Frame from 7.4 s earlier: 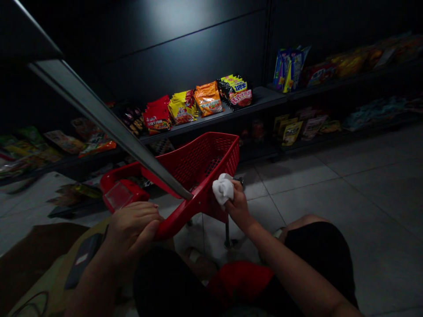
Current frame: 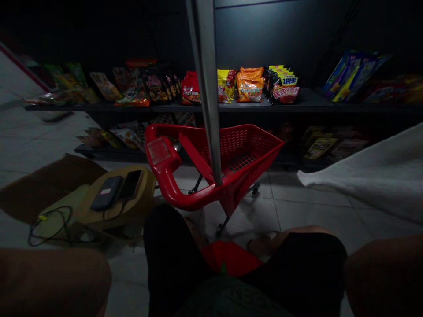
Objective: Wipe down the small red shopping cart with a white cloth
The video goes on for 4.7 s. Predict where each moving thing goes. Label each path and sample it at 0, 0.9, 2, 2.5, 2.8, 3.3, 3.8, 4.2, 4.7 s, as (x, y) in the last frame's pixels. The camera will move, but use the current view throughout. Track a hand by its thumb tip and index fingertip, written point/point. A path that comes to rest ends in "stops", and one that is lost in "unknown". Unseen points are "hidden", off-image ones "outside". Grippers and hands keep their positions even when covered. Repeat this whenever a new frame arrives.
small red shopping cart: (221, 160) (221, 160) (233, 156) (240, 161) (242, 150) (233, 154) (232, 145) (233, 140) (229, 146)
white cloth: hidden (250, 171) (236, 177) (249, 177) (226, 171) (298, 172) (224, 164) (228, 163) (262, 165)

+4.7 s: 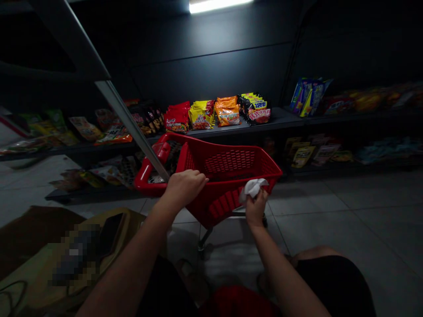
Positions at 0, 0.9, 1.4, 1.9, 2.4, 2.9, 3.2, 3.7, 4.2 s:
small red shopping cart: (215, 176) (216, 178) (221, 181) (221, 183) (218, 184) (216, 181) (216, 183) (218, 184) (220, 180)
white cloth: (252, 188) (204, 215) (265, 197) (263, 195) (261, 193) (239, 197) (284, 185) (254, 198) (230, 203)
left hand: (206, 180)/(200, 185) (211, 185)/(206, 186) (217, 187)/(211, 189) (216, 192)/(212, 193) (213, 194)/(209, 197) (210, 195)/(207, 198) (211, 195)/(207, 198) (211, 194)/(210, 197) (215, 193)/(212, 195)
right hand: (249, 195)/(254, 187) (203, 212)/(200, 203) (265, 200)/(267, 194) unknown

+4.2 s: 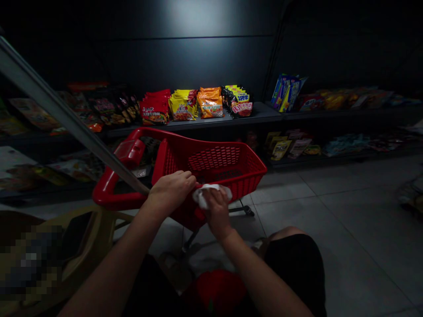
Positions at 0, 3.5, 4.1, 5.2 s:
small red shopping cart: (195, 172) (190, 175) (191, 173) (183, 173)
white cloth: (208, 195) hidden (187, 216) (250, 179)
left hand: (191, 185)/(189, 188) (194, 183)/(189, 184) (191, 184)/(187, 186) (174, 179)/(169, 184)

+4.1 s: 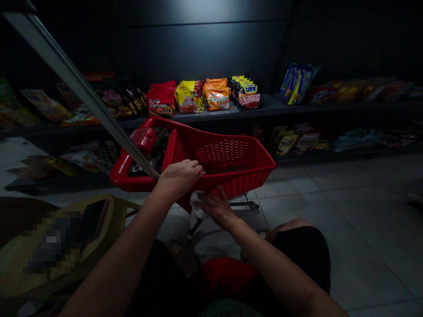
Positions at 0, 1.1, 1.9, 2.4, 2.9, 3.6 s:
small red shopping cart: (205, 160) (197, 161) (168, 176) (168, 176) (168, 176) (179, 178)
white cloth: (197, 204) (259, 170) (241, 177) (231, 179) (234, 194) (224, 207)
left hand: (201, 173)/(197, 175) (185, 168)/(180, 173) (205, 182)/(206, 169) (211, 177)/(211, 171) (211, 172)/(209, 163) (187, 187)/(183, 193)
right hand: (203, 208)/(194, 205) (255, 177)/(254, 169) (258, 168)/(240, 168) (254, 160)/(245, 161) (237, 171)/(234, 164) (232, 210)/(223, 197)

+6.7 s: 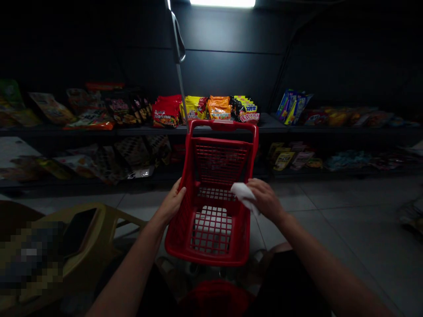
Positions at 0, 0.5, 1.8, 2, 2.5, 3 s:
white cloth: (243, 195) (246, 227) (236, 250) (197, 255) (220, 246) (191, 218)
left hand: (188, 186)/(186, 176) (190, 190)/(189, 179) (187, 192)/(184, 180) (184, 191)/(183, 182) (185, 197)/(182, 187) (183, 198)/(180, 189)
right hand: (246, 196)/(244, 188) (250, 227)/(243, 220) (242, 270)/(234, 264) (203, 274)/(196, 271) (223, 242)/(211, 243) (190, 216)/(186, 205)

